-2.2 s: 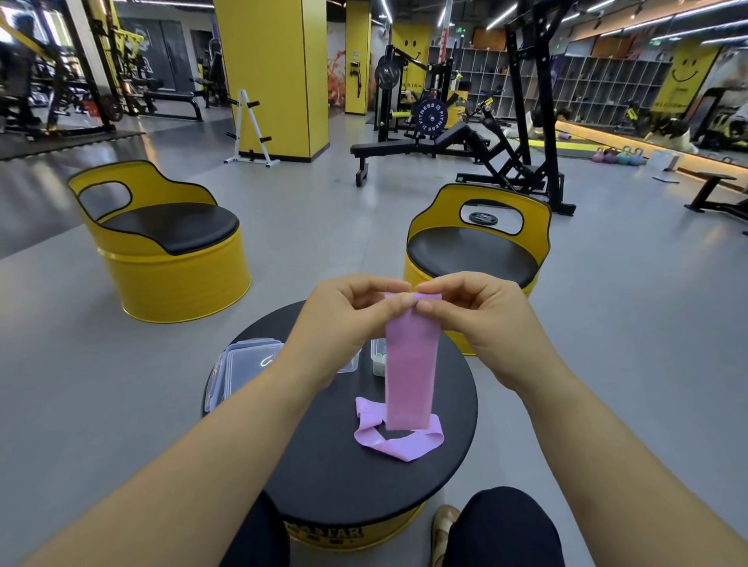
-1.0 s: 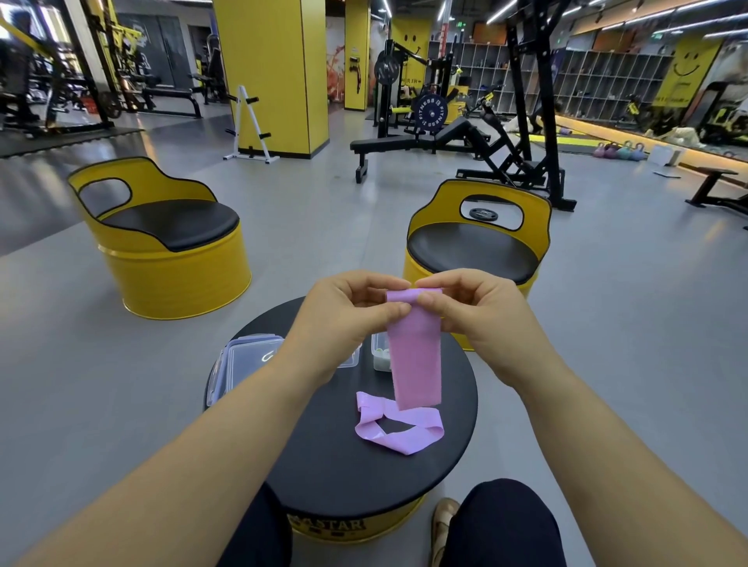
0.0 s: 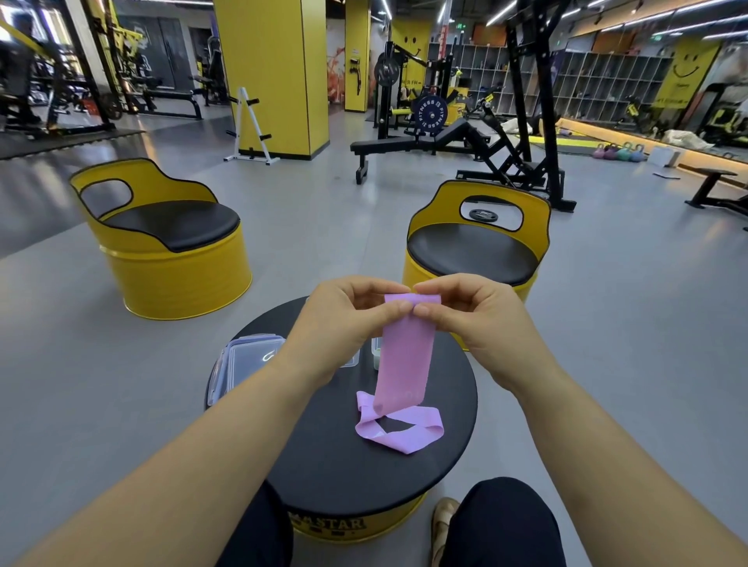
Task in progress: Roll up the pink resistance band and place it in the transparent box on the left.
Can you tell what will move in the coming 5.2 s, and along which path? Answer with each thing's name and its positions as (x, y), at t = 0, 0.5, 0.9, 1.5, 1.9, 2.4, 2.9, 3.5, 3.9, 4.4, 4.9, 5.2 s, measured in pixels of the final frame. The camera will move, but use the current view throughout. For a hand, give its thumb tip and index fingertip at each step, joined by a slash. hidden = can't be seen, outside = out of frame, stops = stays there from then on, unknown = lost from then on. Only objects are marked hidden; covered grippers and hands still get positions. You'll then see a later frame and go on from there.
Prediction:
pink resistance band: (407, 348) (403, 349) (397, 339) (376, 374) (383, 361) (381, 365) (381, 363) (379, 342) (397, 340) (407, 335) (397, 341) (395, 339)
left hand: (408, 305)/(412, 296) (409, 301)/(410, 297) (405, 305)/(402, 290) (409, 334)/(418, 348) (411, 363)/(416, 353) (414, 328)/(412, 356) (418, 324)/(418, 348) (403, 297)/(412, 306) (402, 304)/(412, 297) (399, 318)/(406, 291) (397, 306)/(399, 295) (403, 326)/(397, 308)
right hand: (415, 305)/(414, 286) (413, 308)/(413, 292) (415, 304)/(411, 293) (410, 374)/(376, 320) (413, 360)/(392, 304) (408, 371)/(385, 314) (414, 365)/(394, 310) (408, 304)/(407, 302) (412, 308)/(411, 294) (417, 301)/(410, 291) (409, 320)/(408, 296) (408, 348)/(391, 296)

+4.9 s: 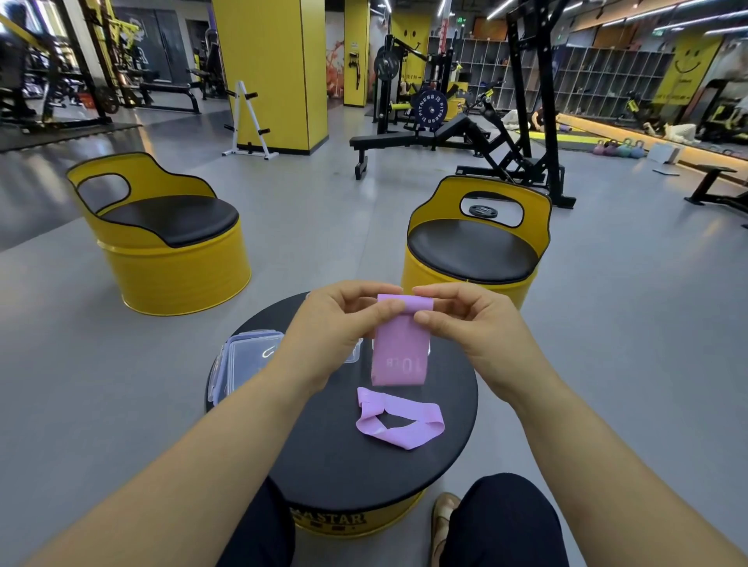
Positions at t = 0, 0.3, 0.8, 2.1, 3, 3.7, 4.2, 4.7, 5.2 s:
pink resistance band: (402, 338) (401, 336) (408, 368) (390, 365) (399, 342) (398, 337) (401, 332) (395, 332) (385, 347)
left hand: (402, 303)/(404, 292) (409, 323)/(402, 305) (422, 339)/(437, 342) (417, 337)/(419, 347) (401, 325)/(406, 310) (395, 326)/(400, 314) (394, 341)/(399, 316) (394, 340)/(393, 324) (384, 357)/(395, 344)
right hand: (414, 317)/(413, 293) (414, 346)/(396, 293) (428, 398)/(392, 332) (409, 365)/(391, 312) (403, 322)/(402, 308) (408, 335)/(406, 314) (408, 326)/(405, 318) (400, 348)/(400, 323) (385, 355)/(385, 339)

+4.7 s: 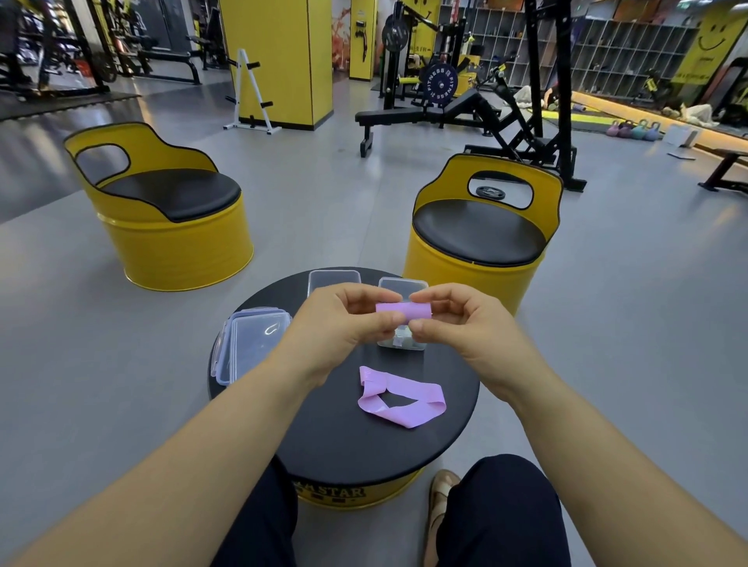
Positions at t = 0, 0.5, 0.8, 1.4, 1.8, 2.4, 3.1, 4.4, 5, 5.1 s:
pink resistance band: (403, 310) (391, 326) (379, 333) (313, 340) (293, 352) (325, 312) (327, 327) stops
left hand: (402, 318)/(402, 302) (391, 335)/(402, 323) (382, 342)/(386, 334) (319, 348)/(317, 341) (281, 356)/(280, 351) (314, 320)/(311, 315) (312, 322)/(311, 320) (313, 322)/(312, 320) (313, 322)/(309, 316) (313, 322)/(308, 314)
right hand: (408, 326)/(408, 301) (392, 334)/(392, 318) (382, 344)/(375, 324) (318, 342)/(313, 330) (297, 354)/(292, 343) (330, 312)/(326, 305) (326, 327)/(325, 327) stops

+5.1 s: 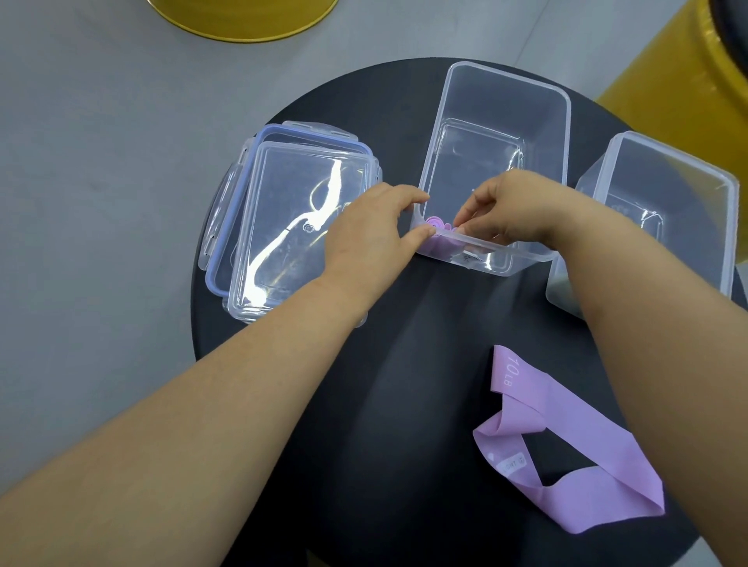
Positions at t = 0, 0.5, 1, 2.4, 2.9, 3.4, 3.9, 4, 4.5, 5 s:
pink resistance band: (565, 443) (565, 443) (536, 447) hidden hidden hidden hidden hidden hidden hidden
left hand: (433, 221)/(425, 191) (429, 220)/(418, 199) (485, 344)/(476, 340) unknown
right hand: (453, 235)/(454, 230) (453, 214)/(457, 217) (484, 382)/(497, 352) unknown

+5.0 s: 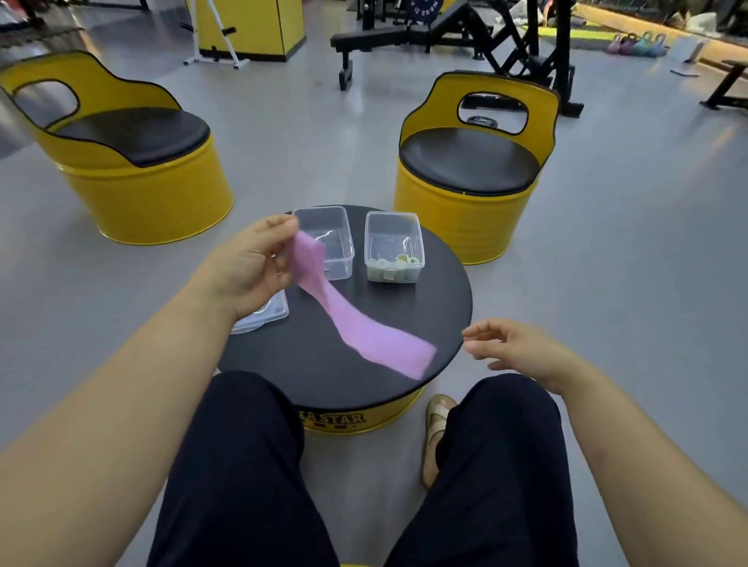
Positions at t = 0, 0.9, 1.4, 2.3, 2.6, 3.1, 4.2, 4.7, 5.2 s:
pink resistance band: (353, 319) (403, 319) (380, 311) (402, 290) (390, 287) (389, 303) (394, 302) (404, 314) (389, 328)
left hand: (299, 224)/(296, 224) (397, 261)/(386, 238) (407, 244)/(419, 226) (387, 228)/(378, 233) (393, 227)/(392, 221) (397, 229)/(404, 224) (392, 232)/(407, 222) (407, 244)/(411, 236) (410, 257)/(413, 249)
right hand: (463, 344)/(460, 340) (409, 261)/(406, 241) (387, 234)/(399, 231) (423, 217)/(408, 227) (420, 218)/(411, 208) (420, 225)/(415, 210) (417, 233)/(408, 223) (418, 242)/(413, 234) (418, 259)/(410, 247)

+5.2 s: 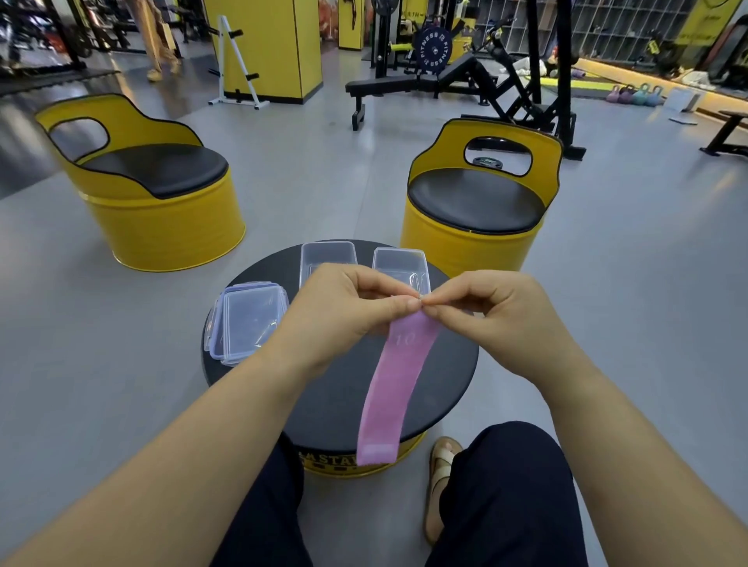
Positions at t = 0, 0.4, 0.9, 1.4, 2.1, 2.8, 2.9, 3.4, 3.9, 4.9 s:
pink resistance band: (395, 376) (399, 362) (419, 359) (410, 365) (400, 355) (414, 365) (404, 361) (391, 359) (395, 360) (387, 364)
left hand: (418, 304)/(421, 297) (418, 290)/(421, 284) (418, 283)/(423, 277) (419, 295)/(423, 279) (409, 290)/(416, 284) (413, 300)/(419, 286) (414, 302)/(418, 286) (407, 288)/(410, 277) (411, 295)/(414, 287) (399, 298)/(403, 283)
right hand: (425, 307)/(418, 295) (421, 293)/(416, 283) (427, 289)/(417, 278) (427, 296)/(421, 283) (416, 291)/(406, 276) (423, 297)/(413, 282) (421, 300)/(414, 286) (416, 290)/(405, 278) (410, 300)/(413, 284) (413, 298)/(404, 285)

